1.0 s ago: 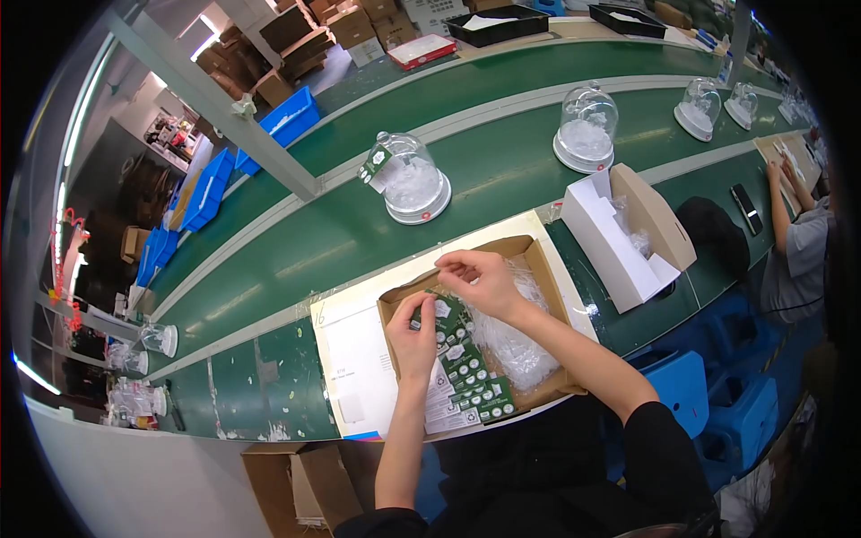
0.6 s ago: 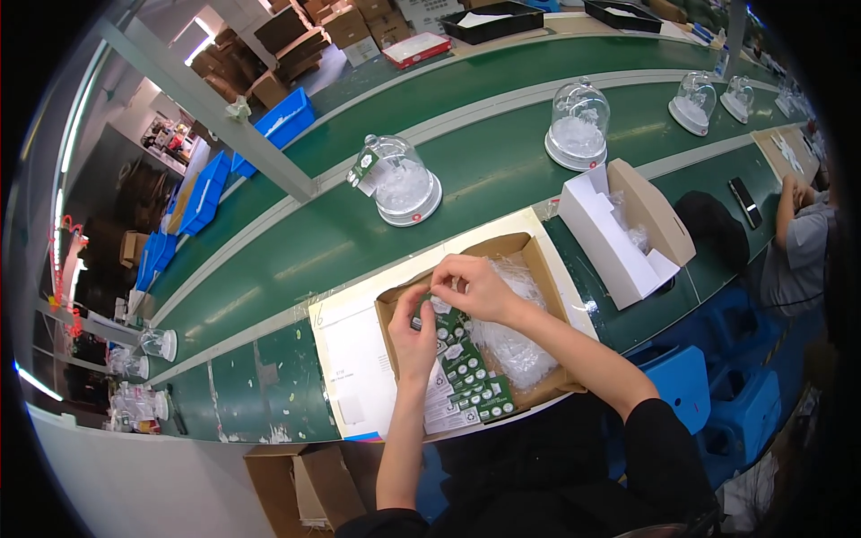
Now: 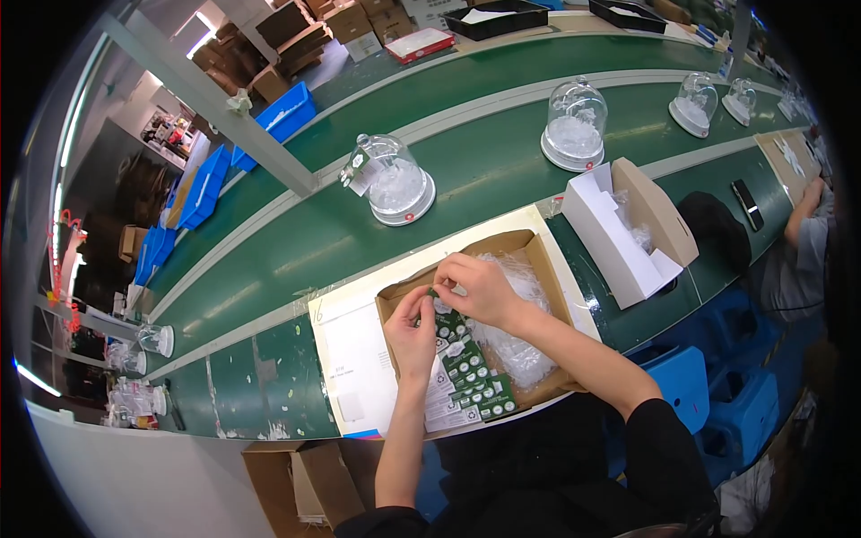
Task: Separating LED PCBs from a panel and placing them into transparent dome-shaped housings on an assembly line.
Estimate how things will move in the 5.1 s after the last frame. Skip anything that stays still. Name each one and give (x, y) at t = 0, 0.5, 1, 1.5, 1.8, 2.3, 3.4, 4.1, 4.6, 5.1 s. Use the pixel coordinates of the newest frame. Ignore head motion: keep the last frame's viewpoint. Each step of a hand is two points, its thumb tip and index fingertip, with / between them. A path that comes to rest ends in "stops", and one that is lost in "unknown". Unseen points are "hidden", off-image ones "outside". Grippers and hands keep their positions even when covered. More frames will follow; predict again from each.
green and white hang tag with clear loop: (437, 308) (447, 313) (463, 310) (471, 314) (472, 312) (481, 310) (504, 296) (523, 286) (529, 284) (542, 282)
left hand: (430, 298)/(427, 287) (437, 295)/(438, 283) (436, 293)/(439, 278) (443, 288)/(441, 279) (446, 287)/(442, 279) (449, 278)/(444, 273) (488, 272)/(478, 265) (505, 266)/(495, 258) (512, 264)/(504, 255) (523, 260)/(513, 252)
right hand: (439, 288)/(445, 284) (446, 291)/(451, 287) (457, 285)/(460, 278) (462, 289)/(463, 280) (466, 294)/(459, 287) (478, 268)/(469, 269) (503, 266)/(498, 258) (518, 257)/(515, 258) (522, 254)/(520, 262) (531, 251)/(528, 258)

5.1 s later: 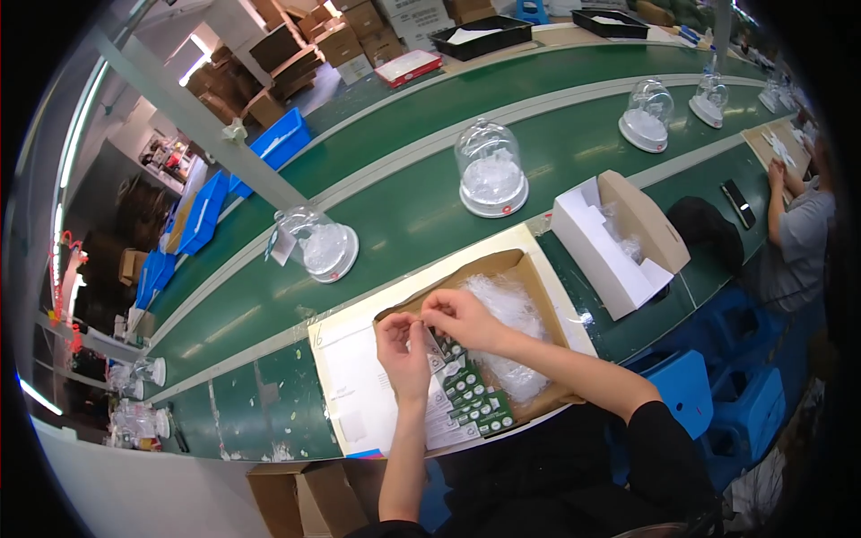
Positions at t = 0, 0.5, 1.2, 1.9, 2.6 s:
green and white hang tag with clear loop: (435, 344) (434, 348) (448, 344) (479, 329) (462, 204)
left hand: (415, 324)/(404, 317) (416, 323)/(399, 311) (432, 322)/(416, 310) (462, 321)/(437, 300) (447, 200)/(445, 184)
right hand: (421, 316)/(422, 321) (427, 324)/(425, 317) (442, 319)/(440, 313) (464, 302)/(460, 298) (476, 178)/(474, 174)

